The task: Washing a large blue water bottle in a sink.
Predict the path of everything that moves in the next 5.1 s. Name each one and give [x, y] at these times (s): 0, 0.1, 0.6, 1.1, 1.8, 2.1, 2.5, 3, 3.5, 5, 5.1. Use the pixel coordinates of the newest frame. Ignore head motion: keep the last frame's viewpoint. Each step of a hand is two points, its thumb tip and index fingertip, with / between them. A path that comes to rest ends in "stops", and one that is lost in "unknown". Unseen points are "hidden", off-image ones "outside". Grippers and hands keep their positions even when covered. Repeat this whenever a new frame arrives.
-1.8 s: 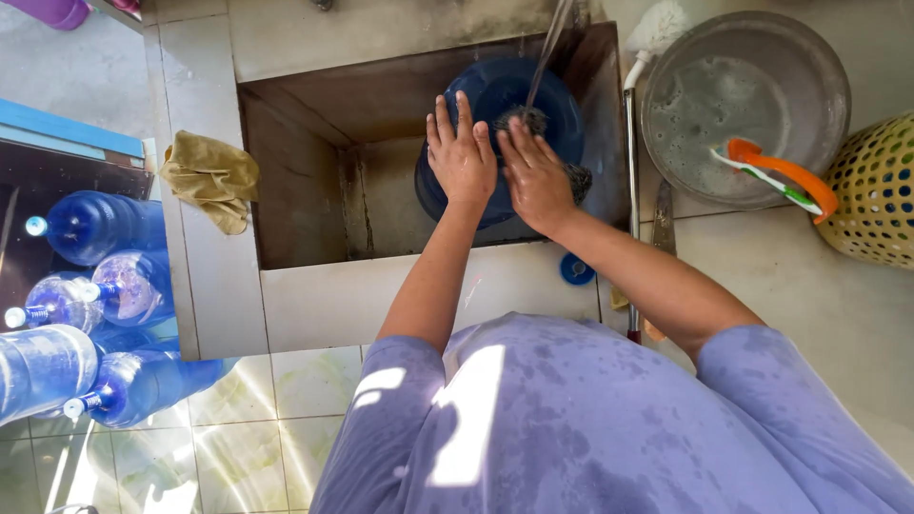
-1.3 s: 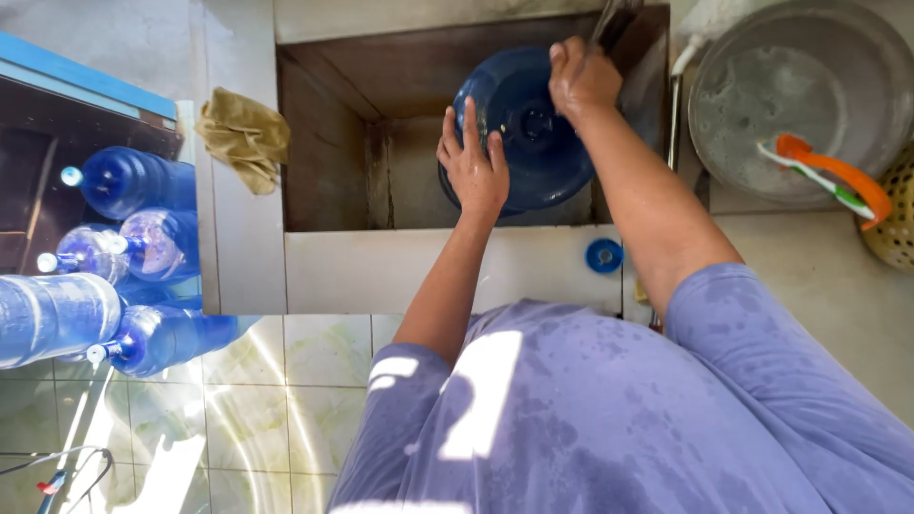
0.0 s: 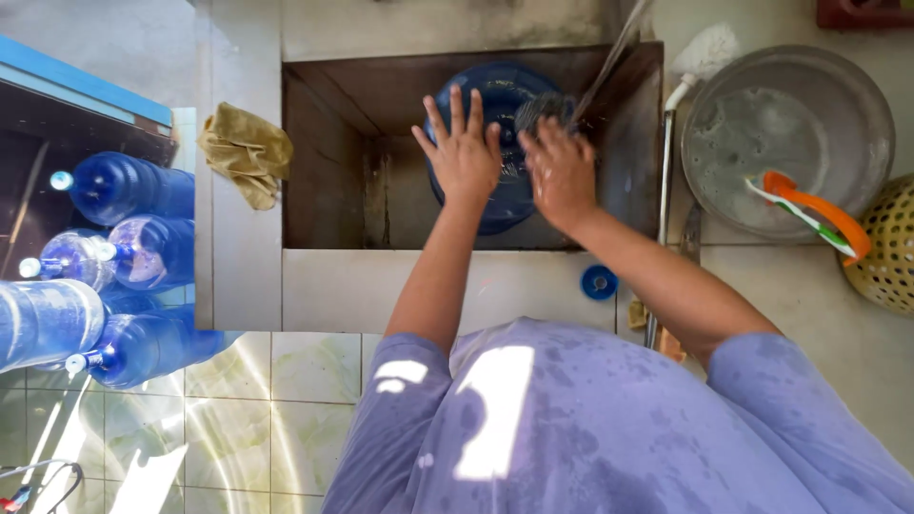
large blue water bottle: [497, 146] [503, 144] [480, 128] [487, 135] [497, 138] [501, 144] [501, 144] [506, 149] [514, 142] [522, 155] [515, 155]
steel wool scrubber: [547, 120] [539, 133] [549, 88] [520, 77] [537, 124] [540, 146] [556, 75] [531, 109] [563, 152] [733, 178] [733, 178]
left hand: [496, 125]/[477, 91] [493, 129]/[475, 94] [505, 124]/[487, 86] [517, 141]/[490, 96] [510, 131]/[497, 98] [495, 124]/[482, 100] [489, 134]/[484, 107] [488, 141]/[472, 110] [500, 129]/[491, 97] [538, 141]/[545, 99] [526, 143]/[529, 104]
right hand: [531, 162]/[523, 134] [515, 162]/[504, 135] [539, 122]/[541, 84] [511, 99]/[501, 66] [539, 160]/[522, 127] [528, 171]/[510, 142] [533, 100]/[526, 67] [490, 124]/[478, 89] [535, 163]/[539, 127] [519, 118]/[523, 82] [507, 120]/[511, 80]

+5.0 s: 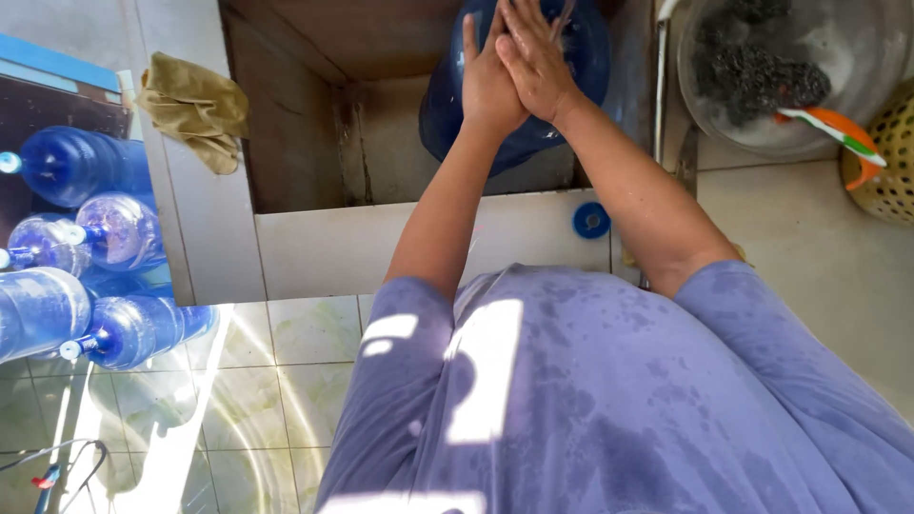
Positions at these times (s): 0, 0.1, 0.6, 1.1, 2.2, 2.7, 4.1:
large blue water bottle: [514, 83] [506, 83] [517, 96] [528, 109] [632, 113] [629, 128] [622, 125]
left hand: [530, 65]/[532, 13] [517, 68]/[515, 22] unknown

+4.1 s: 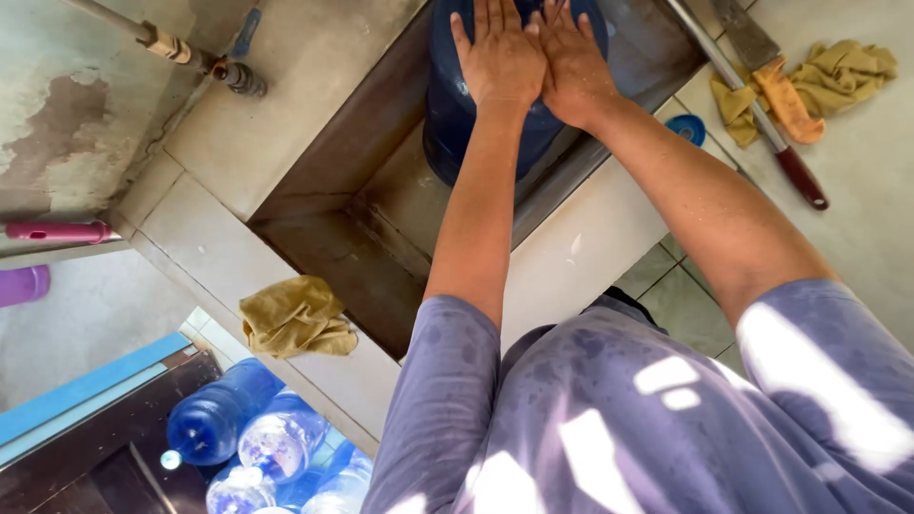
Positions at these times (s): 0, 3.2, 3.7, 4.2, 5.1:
large blue water bottle: [507, 83] [590, 101] [585, 118] [583, 105] [540, 120]
left hand: [529, 22]/outside [544, 92]/[515, 81] [566, 74]/[518, 47] [615, 33]/[605, 45] [541, 144]/[487, 119]
right hand: [538, 48]/[541, 4] [599, 87]/[646, 28] [603, 76]/[610, 49] [615, 67]/[615, 37] [579, 47]/[591, 30]

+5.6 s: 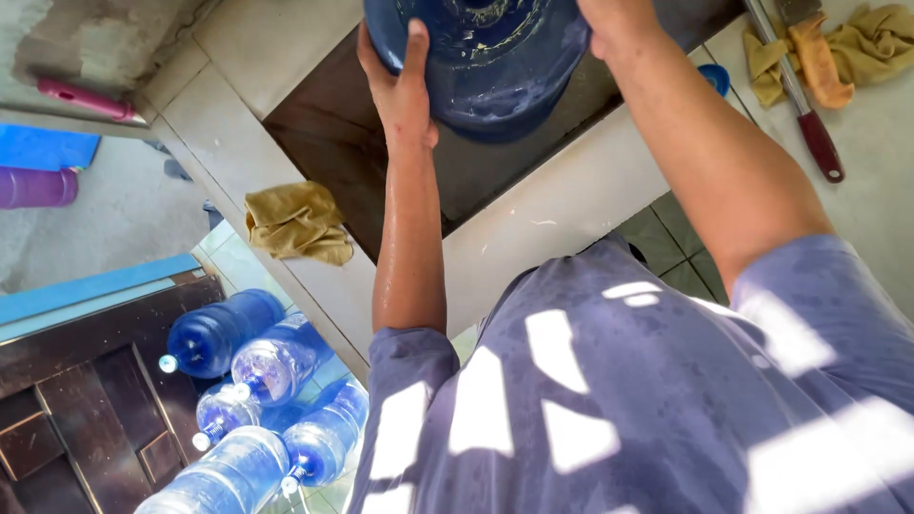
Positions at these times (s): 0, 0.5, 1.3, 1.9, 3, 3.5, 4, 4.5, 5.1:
large blue water bottle: [478, 57] [463, 58] [460, 30] [495, 36] [534, 58] [529, 57] [527, 55] [437, 93] [540, 99]
left hand: [418, 40]/[372, 24] [377, 35]/[338, 2] [316, 46]/outside outside [541, 71]/[486, 4] [546, 35]/outside [543, 37]/[498, 2] [273, 137]/[298, 110] [435, 163]/[456, 141]

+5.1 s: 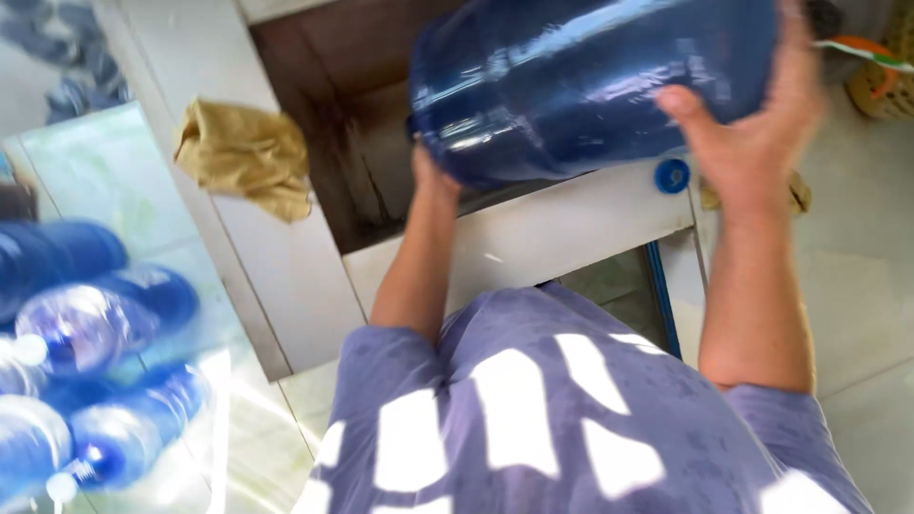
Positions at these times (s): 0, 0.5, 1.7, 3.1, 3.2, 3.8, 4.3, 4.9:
large blue water bottle: [593, 86] [603, 95] [509, 94] [461, 48] [462, 48] [472, 49] [482, 63] [503, 59]
left hand: [420, 130]/[449, 115] [475, 139]/[492, 149] [457, 79]/[470, 91] [377, 79]/[355, 64] [379, 81]/[356, 65] [378, 79]/[355, 64] [388, 84]/[362, 65] [386, 83]/[363, 65]
right hand: [663, 103]/[776, 6] [658, 88]/[680, 69] [523, 129]/[534, 73] [459, 94]/[442, 24] unknown

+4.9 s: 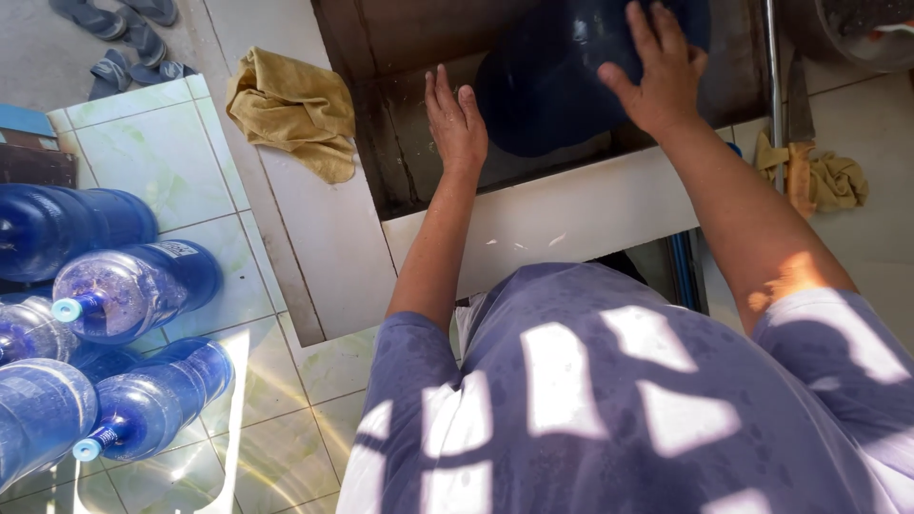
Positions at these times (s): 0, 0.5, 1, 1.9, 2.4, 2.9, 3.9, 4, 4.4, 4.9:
large blue water bottle: [586, 71] [592, 32] [575, 49] [529, 28] outside [601, 21] [582, 43] [589, 40] [597, 38] [611, 33]
left hand: [463, 83]/[437, 62] [492, 72]/[491, 46] [481, 62]/[468, 34] [456, 26]/outside outside [580, 0]/outside outside outside outside [609, 5]/outside
right hand: [588, 83]/[616, 15] [559, 46]/outside [545, 90]/[589, 11] [518, 92]/[534, 17] [561, 43]/outside [574, 38]/outside [614, 1]/outside outside [626, 48]/outside [613, 39]/[657, 15]

